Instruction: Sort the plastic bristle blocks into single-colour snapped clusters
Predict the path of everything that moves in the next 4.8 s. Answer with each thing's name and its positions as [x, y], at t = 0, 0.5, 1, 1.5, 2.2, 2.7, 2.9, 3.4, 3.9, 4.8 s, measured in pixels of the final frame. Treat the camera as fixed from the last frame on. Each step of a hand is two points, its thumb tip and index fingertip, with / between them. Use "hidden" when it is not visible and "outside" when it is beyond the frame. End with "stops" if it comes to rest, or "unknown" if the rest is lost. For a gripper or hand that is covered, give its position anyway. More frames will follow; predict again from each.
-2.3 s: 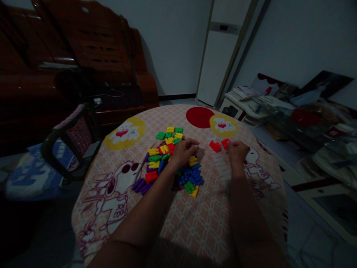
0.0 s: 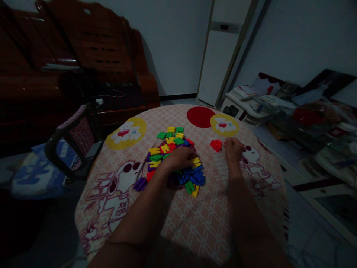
red bristle block: hidden [188, 160] [198, 149] [219, 140] [221, 150] stops
left hand: [191, 164]/[194, 160] [188, 161]/[188, 157] [198, 147]/[196, 143] [195, 143]/[195, 143] [195, 144]/[195, 144] [195, 144]/[195, 144] [191, 142]/[191, 141] [160, 143]/[160, 141] [170, 143]/[172, 140] [153, 180]/[151, 174]
right hand: [228, 138]/[225, 143] [230, 137]/[226, 141] [201, 146]/[197, 143] [223, 140]/[221, 137] [225, 145]/[222, 150] [222, 144]/[221, 151] [222, 145]/[219, 150] [223, 143]/[221, 149] stops

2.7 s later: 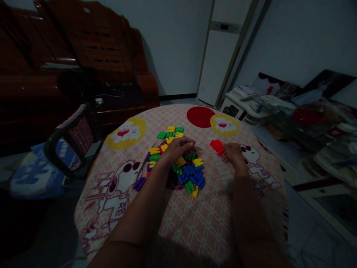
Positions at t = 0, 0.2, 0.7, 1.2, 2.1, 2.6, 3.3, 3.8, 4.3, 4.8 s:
red bristle block: [152, 176] [152, 176] [152, 176] [152, 176] [152, 179] [175, 145] [215, 150] [214, 150] [216, 149] hidden
left hand: [196, 144]/[195, 144] [192, 142]/[191, 141] [160, 143]/[160, 141] [170, 143]/[172, 139] [153, 180]/[151, 174] [176, 145]/[175, 146] [211, 152]/[215, 151] [211, 155]/[212, 149] [214, 154]/[215, 149] [186, 147]/[185, 146]
right hand: [222, 144]/[221, 151] [222, 145]/[220, 150] [223, 143]/[221, 149] [223, 144]/[221, 149] [224, 144]/[223, 149] [225, 142]/[225, 145] [228, 141]/[228, 144] [224, 146]/[223, 149] stops

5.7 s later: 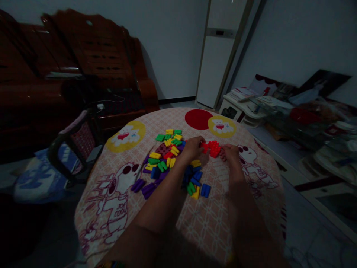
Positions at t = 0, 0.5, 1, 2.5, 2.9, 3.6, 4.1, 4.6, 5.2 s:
red bristle block: [205, 147] [210, 146] [209, 145] [210, 145] [211, 146] [212, 146] [212, 146] hidden hidden
left hand: [201, 149]/[205, 144] [204, 145]/[204, 143] [204, 144]/[205, 140] [204, 147]/[206, 140] [210, 156]/[209, 144] [212, 156]/[210, 147] [212, 156]/[210, 145] [187, 146]/[188, 136] [167, 149]/[168, 142]

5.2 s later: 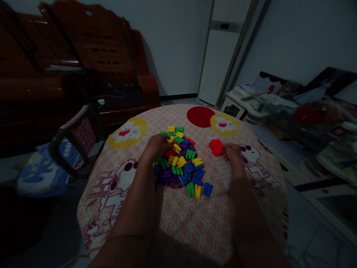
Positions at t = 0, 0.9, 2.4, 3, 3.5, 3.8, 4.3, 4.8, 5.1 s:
red bristle block: [191, 141] [191, 141] hidden [197, 136] [204, 143] [208, 145] stops
red bristle block: hidden hidden [173, 146] [173, 146] [173, 146] [173, 146] [179, 143] [185, 139] [189, 137]
left hand: [169, 146]/[170, 140] [171, 143]/[169, 143] [194, 143]/[196, 137] [197, 139]/[196, 138] [205, 144]/[205, 142] [206, 146]/[207, 142] [178, 138]/[177, 142] [177, 145]/[176, 144] [186, 138]/[188, 136]

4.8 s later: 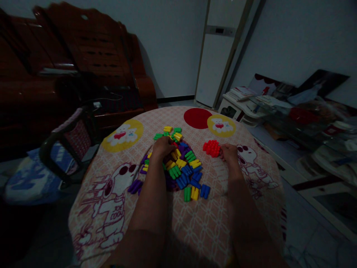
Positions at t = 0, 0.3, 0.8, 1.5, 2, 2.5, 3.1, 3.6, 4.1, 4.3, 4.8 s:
red bristle block: [182, 141] [186, 139] [212, 148] hidden hidden hidden hidden hidden hidden hidden hidden
yellow bristle block: [195, 164] [195, 164] [195, 164] [195, 164] [195, 164] [195, 164] [195, 164] [195, 164] [195, 164] [193, 163] [184, 166]
left hand: [174, 147]/[173, 146] [183, 139]/[185, 138] [206, 153]/[209, 150] [184, 148]/[184, 147] [165, 169]/[171, 159] [159, 151]/[164, 146] [161, 144]/[160, 140] [176, 145]/[178, 142] [179, 151]/[176, 150] stops
right hand: [221, 146]/[219, 150] [221, 146]/[220, 150] [221, 147]/[219, 149] [221, 146]/[220, 150] [221, 147]/[220, 149] [220, 146]/[220, 150] [221, 146]/[220, 150] [222, 146]/[221, 146] [202, 152]/[202, 154] [193, 167]/[192, 164] [189, 172]/[181, 166]

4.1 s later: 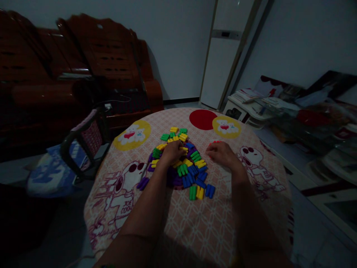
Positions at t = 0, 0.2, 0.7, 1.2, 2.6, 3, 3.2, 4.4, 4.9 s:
yellow bristle block: [200, 164] [198, 163] [190, 165] hidden [238, 150] [241, 147] [238, 147] hidden [237, 148]
yellow bristle block: hidden hidden hidden hidden [184, 149] [184, 149] [185, 148] [218, 136] [245, 145]
left hand: [184, 151]/[182, 150] [185, 150]/[182, 149] [185, 150]/[183, 150] [186, 150]/[183, 151] [186, 150]/[183, 152] [185, 150]/[183, 152] [187, 148]/[185, 150] [196, 146]/[194, 141] [185, 150]/[184, 151]
right hand: [207, 153]/[207, 154] [198, 167]/[198, 164] [194, 172]/[186, 166] [214, 149]/[212, 147] [235, 148]/[237, 150] [242, 148]/[241, 148] [240, 147]/[240, 147] [221, 138]/[220, 139] [248, 147]/[246, 147]

